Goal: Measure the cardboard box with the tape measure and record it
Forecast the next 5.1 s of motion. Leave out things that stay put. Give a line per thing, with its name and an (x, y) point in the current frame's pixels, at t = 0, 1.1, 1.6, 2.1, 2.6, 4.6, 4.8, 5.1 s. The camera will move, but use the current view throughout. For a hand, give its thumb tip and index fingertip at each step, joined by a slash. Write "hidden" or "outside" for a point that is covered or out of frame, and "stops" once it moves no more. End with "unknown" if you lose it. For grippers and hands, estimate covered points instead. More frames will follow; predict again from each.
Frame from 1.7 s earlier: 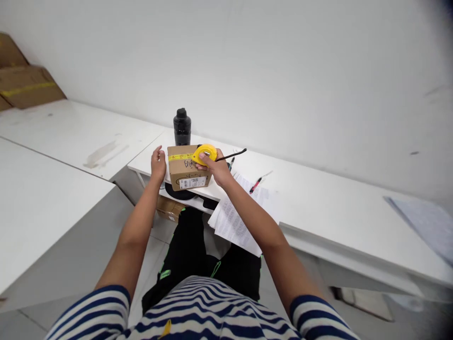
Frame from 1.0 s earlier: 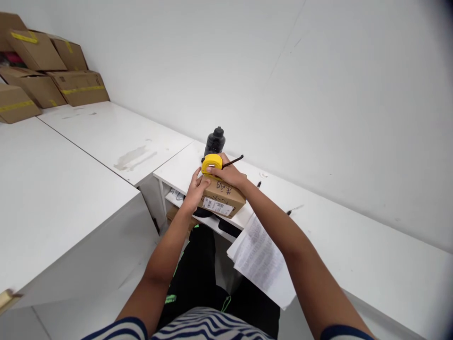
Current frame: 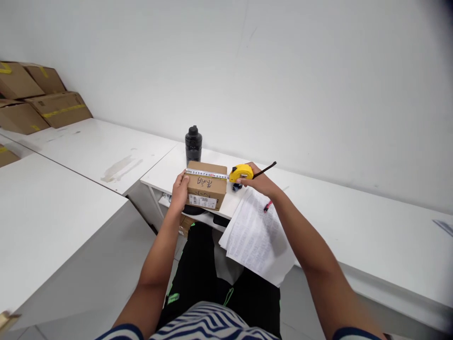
yellow tape measure: (241, 174) (239, 175) (234, 173) (219, 171) (193, 166) (210, 160) stops
red pen: (268, 206) (268, 206) (268, 206) (268, 206) (268, 206) (296, 187) (318, 195) (321, 197)
left hand: (187, 176)/(188, 170) (187, 176)/(188, 170) (187, 177)/(188, 170) (187, 176)/(188, 169) (188, 176)/(190, 171) (195, 171)/(169, 149) (238, 208)/(241, 188) (289, 213)/(284, 198)
right hand: (237, 181)/(241, 170) (234, 181)/(239, 170) (228, 178)/(232, 164) (229, 180)/(230, 166) (203, 170)/(201, 165) (293, 183)/(289, 183) (307, 186)/(300, 184) (304, 187)/(298, 193)

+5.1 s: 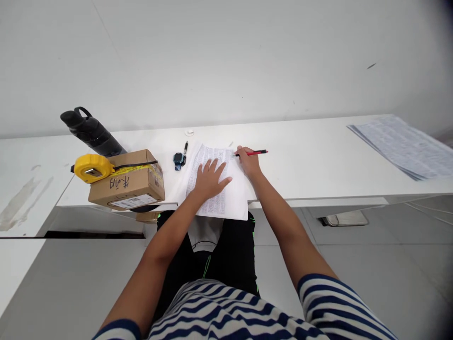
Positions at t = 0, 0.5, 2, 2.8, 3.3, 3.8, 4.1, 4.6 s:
yellow tape measure: (93, 169) (93, 169) (93, 169) (93, 169) (91, 180) (97, 182) (97, 184) (161, 164)
red pen: (252, 153) (245, 155) (247, 155) (251, 161) (178, 191) stops
right hand: (238, 147)/(236, 154) (233, 153)/(234, 161) (235, 153)/(236, 160) (235, 155)/(236, 162) (140, 171)/(136, 151) (103, 189)/(89, 172) (105, 190)/(90, 175) (163, 172)/(158, 154)

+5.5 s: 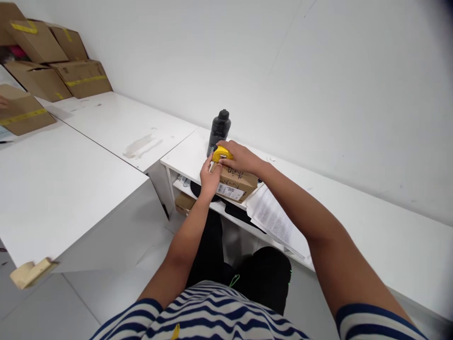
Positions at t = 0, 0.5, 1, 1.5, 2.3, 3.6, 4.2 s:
yellow tape measure: (222, 155) (269, 169) (266, 164) (222, 147) (236, 153) (237, 151) (249, 159)
right hand: (222, 160)/(216, 147) (264, 175)/(261, 159) (260, 170)/(258, 152) (220, 151)/(221, 138) (234, 156)/(233, 143) (233, 157)/(230, 144) (246, 164)/(244, 153)

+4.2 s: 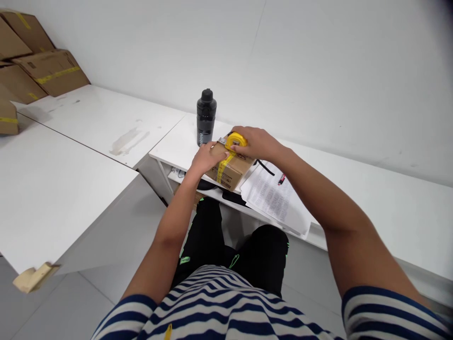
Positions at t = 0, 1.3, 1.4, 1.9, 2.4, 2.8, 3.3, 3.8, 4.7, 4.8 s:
yellow tape measure: (236, 143) (240, 130) (259, 130) (264, 136) (228, 130) (225, 142) (269, 151) (278, 154) (230, 141) (252, 145)
small cardboard box with white label: hidden (228, 161) (230, 159) (231, 163) (232, 168) (234, 171) (224, 147) stops
right hand: (233, 148)/(230, 138) (236, 137)/(242, 120) (251, 134)/(260, 121) (275, 124)/(266, 128) (219, 140)/(220, 120) (223, 149)/(216, 132) (265, 159)/(258, 141) (275, 163)/(271, 144) (230, 150)/(232, 122) (247, 153)/(258, 122)

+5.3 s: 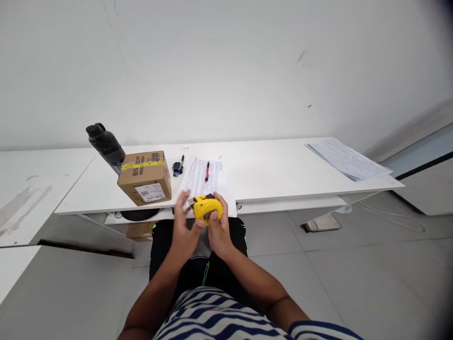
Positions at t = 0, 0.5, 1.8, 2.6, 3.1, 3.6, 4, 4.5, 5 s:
yellow tape measure: (207, 209) (207, 196) (205, 195) (205, 193) (206, 194) (205, 195) (206, 194) (175, 193) (124, 166)
red pen: (207, 171) (207, 176) (233, 165) (235, 164) (236, 165) (236, 165) (221, 170) (209, 177) (209, 177)
left hand: (195, 216)/(187, 194) (211, 201)/(208, 190) (211, 198)/(205, 189) (212, 198)/(206, 189) (212, 199)/(207, 189) (212, 198)/(205, 190) (212, 199)/(207, 191) (174, 203)/(161, 183) (130, 179)/(116, 174)
right hand: (211, 213)/(209, 193) (204, 165)/(206, 161) (223, 164)/(228, 169) (224, 164)/(231, 169) (225, 164)/(231, 168) (225, 165)/(231, 169) (223, 165)/(223, 163) (174, 200)/(172, 190) (119, 169)/(113, 155)

